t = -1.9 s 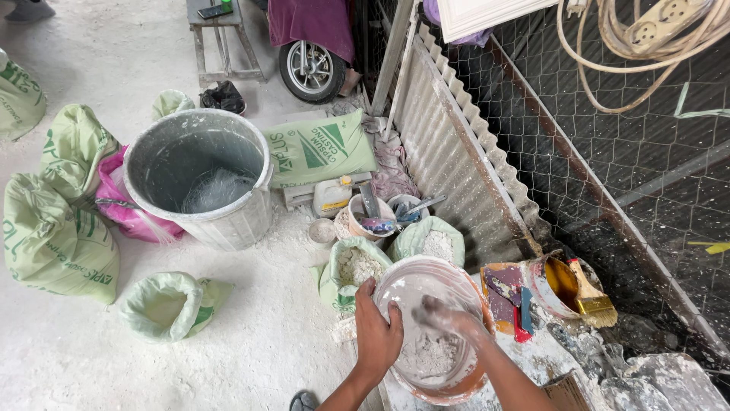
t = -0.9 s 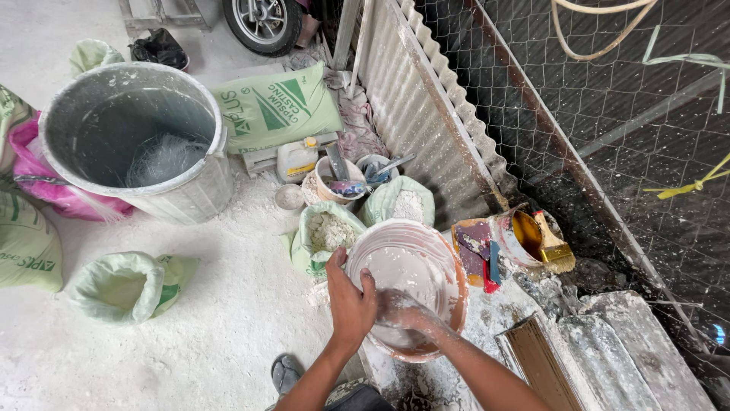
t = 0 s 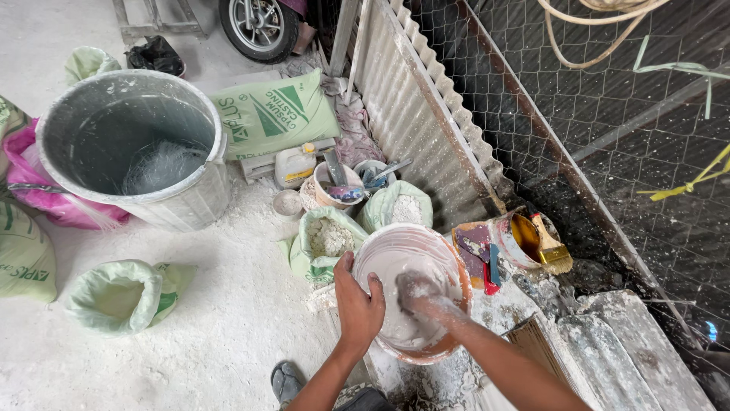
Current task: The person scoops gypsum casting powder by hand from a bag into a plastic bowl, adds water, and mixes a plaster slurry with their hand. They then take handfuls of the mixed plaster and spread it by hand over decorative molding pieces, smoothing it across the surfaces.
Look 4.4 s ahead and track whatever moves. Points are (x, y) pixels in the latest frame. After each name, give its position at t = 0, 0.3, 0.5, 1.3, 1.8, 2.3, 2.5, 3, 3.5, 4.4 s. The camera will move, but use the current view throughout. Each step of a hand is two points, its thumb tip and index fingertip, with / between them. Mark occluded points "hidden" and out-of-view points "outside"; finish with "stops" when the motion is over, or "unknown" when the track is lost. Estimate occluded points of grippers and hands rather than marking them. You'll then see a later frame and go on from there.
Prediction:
right hand: (398, 303)/(403, 275) (411, 284)/(417, 262) (422, 304)/(427, 286) (390, 292)/(390, 287) (369, 293)/(368, 280) (382, 286)/(385, 285) (373, 281)/(374, 277) (382, 297)/(383, 289) (360, 292)/(358, 284) (364, 286)/(360, 277)

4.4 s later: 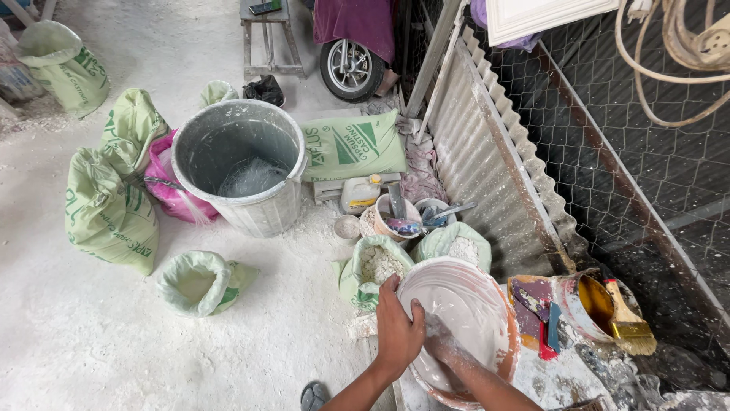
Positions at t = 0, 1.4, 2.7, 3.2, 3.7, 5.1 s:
right hand: (411, 319)/(408, 309) (408, 310)/(404, 300) (435, 344)/(432, 339) (422, 325)/(418, 320) (437, 320)/(435, 318) (419, 322)/(420, 319)

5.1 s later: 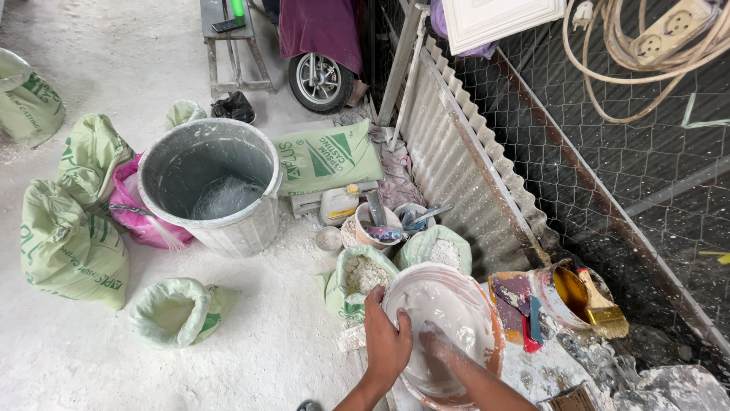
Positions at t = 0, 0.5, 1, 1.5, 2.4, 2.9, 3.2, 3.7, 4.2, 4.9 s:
right hand: (406, 327)/(407, 323) (401, 337)/(398, 332) (426, 328)/(425, 321) (424, 336)/(420, 329) unknown

